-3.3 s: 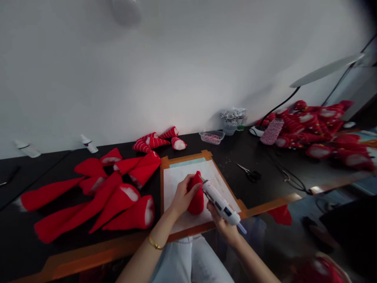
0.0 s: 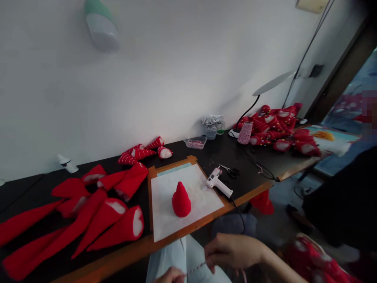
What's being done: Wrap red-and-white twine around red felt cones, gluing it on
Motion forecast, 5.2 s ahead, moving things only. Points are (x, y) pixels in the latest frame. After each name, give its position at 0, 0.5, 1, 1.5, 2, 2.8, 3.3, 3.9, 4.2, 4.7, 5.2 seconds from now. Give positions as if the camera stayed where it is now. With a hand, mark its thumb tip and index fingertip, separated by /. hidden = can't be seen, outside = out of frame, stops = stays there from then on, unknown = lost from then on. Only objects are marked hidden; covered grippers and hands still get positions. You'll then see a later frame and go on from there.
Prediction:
white hot glue gun: (217, 181) (217, 181) (217, 181) (217, 181) (217, 181) (217, 181) (219, 179) (207, 205) stops
red-and-white twine: (196, 269) (192, 263) (189, 257) (186, 225) (164, 229) (165, 235) (165, 238) (165, 233) stops
right hand: (210, 268)/(212, 280) outside (194, 265)/(196, 278) (188, 218)/(188, 221) (181, 192)/(183, 187) (193, 185)/(192, 177) (219, 188)/(218, 184) (199, 214)/(200, 216) (199, 211)/(199, 210) stops

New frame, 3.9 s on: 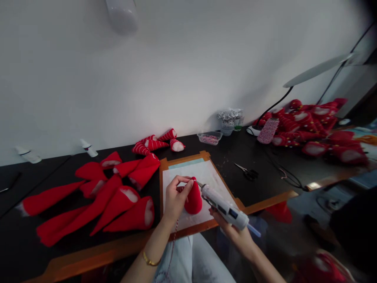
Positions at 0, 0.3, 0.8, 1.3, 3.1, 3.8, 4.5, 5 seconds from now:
red felt cone: (194, 198) (194, 198) (194, 198) (194, 198) (217, 216) (196, 229) (185, 186) (182, 183)
white hot glue gun: (224, 207) (223, 205) (222, 206) (222, 206) (228, 187) stops
red-and-white twine: (176, 228) (177, 228) (177, 227) (177, 228) outside (222, 234) (201, 216) (191, 207)
left hand: (193, 181)/(189, 185) (193, 181)/(189, 185) (192, 180)/(189, 185) (192, 180)/(189, 185) (204, 223)/(214, 200) (182, 225)/(192, 216) (169, 182)/(168, 175) (187, 173)/(172, 161)
right hand: (213, 214)/(213, 215) (213, 211)/(212, 209) (212, 212)/(210, 211) (212, 212)/(209, 211) (214, 186)/(207, 176) (211, 208)/(211, 225) (201, 207)/(204, 212) (188, 210)/(195, 214)

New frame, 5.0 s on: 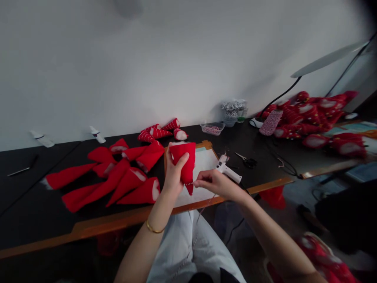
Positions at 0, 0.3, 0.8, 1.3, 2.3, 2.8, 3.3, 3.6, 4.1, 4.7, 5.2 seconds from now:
red felt cone: (186, 164) (189, 163) (191, 156) (189, 165) (192, 167) (193, 163) (191, 168) (191, 168) (191, 175) (195, 171) (195, 174)
red-and-white twine: (193, 183) (196, 179) (197, 174) (196, 177) (199, 176) (199, 174) (199, 175) (198, 173) (201, 177) (201, 172) (203, 174)
left hand: (190, 154)/(176, 145) (178, 147)/(194, 150) (187, 155)/(171, 144) (183, 151)/(193, 155) (187, 152)/(194, 154) (189, 157)/(179, 146) (187, 154)/(192, 153) (182, 154)/(192, 153) (189, 156)/(192, 158) (182, 156)/(189, 155) (192, 159)/(198, 162)
right hand: (190, 185)/(196, 190) (197, 175)/(199, 181) (192, 175)/(195, 178) (198, 174)/(199, 180) (200, 174)/(203, 179) (195, 174)/(198, 177) (201, 173)/(200, 177) (200, 170)/(198, 176) (207, 174)/(207, 180) (201, 171)/(201, 175) (205, 172)/(205, 177)

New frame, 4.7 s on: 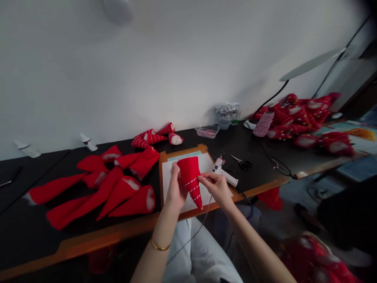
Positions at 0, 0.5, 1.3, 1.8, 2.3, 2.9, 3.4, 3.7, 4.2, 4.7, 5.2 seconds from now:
red felt cone: (191, 178) (190, 181) (190, 184) (192, 185) (193, 183) (194, 189) (199, 180) (194, 184) (192, 192) (192, 189) (194, 185)
left hand: (177, 163)/(184, 161) (187, 165)/(194, 168) (192, 172)/(193, 169) (184, 166)/(195, 170) (186, 167)/(186, 164) (188, 169)/(196, 172) (201, 181)/(189, 164) (204, 185)/(188, 167) (197, 193)/(201, 185) (196, 190)/(199, 185) (207, 188)/(192, 169)
right hand: (197, 178)/(196, 181) (200, 179)/(200, 184) (203, 182)/(207, 189) (201, 178)/(200, 181) (199, 178)/(201, 182) (204, 177)/(205, 182) (204, 175)/(204, 178) (205, 178)/(208, 184) (201, 181)/(201, 183) (205, 177)/(208, 180) (203, 179)/(203, 177)

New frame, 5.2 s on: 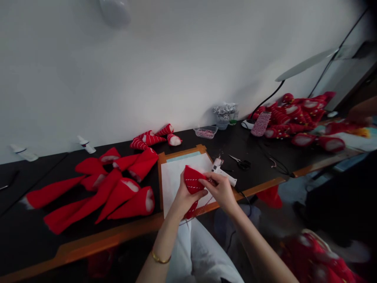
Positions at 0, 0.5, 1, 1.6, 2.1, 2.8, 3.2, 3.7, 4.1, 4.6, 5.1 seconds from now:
red felt cone: (193, 186) (192, 188) (196, 191) (198, 190) (194, 190) (212, 183) (211, 182) (200, 186) (197, 189) (196, 187) (203, 179)
red-and-white twine: (198, 179) (203, 176) (206, 177) (206, 174) (205, 173) (215, 173) (214, 172) (201, 178) (201, 179) (201, 175) (204, 178)
left hand: (206, 189)/(191, 170) (193, 185)/(197, 185) (205, 186)/(197, 176) (191, 178)/(195, 173) (195, 183)/(199, 188) (222, 214)/(197, 169) (221, 206)/(195, 170) (196, 176)/(195, 167) (196, 176)/(198, 174) (198, 175)/(201, 173) (201, 173)/(199, 175)
right hand: (202, 179)/(202, 178) (207, 177)/(204, 168) (208, 176)/(205, 172) (208, 173)/(207, 176) (208, 174)/(206, 169) (217, 161)/(213, 162) (217, 161)/(213, 162) (202, 173)/(199, 174) (202, 175)/(201, 170) (202, 174)/(199, 173) (203, 177)/(200, 178)

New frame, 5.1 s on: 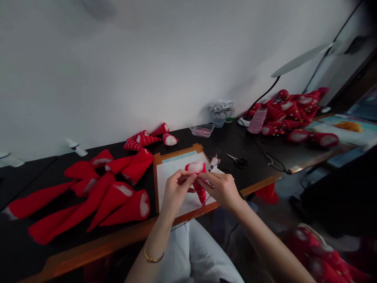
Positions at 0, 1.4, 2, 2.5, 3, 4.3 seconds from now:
red felt cone: (199, 181) (199, 186) (202, 185) (202, 186) (203, 186) (189, 181)
red-and-white twine: (200, 180) (202, 183) (204, 185) (205, 186) (205, 185) (191, 180)
black-handled scissors: (238, 161) (239, 160) (222, 198) (221, 195) (219, 193) (233, 160)
left hand: (196, 175)/(194, 177) (197, 181)/(193, 179) (200, 180)/(196, 179) (201, 181)/(197, 180) (201, 180)/(197, 179) (184, 174)/(181, 172)
right hand: (199, 179)/(196, 180) (241, 163)/(239, 163) (221, 203)/(224, 215) (218, 197)/(221, 209) (216, 199)/(223, 210) (196, 210)/(197, 212)

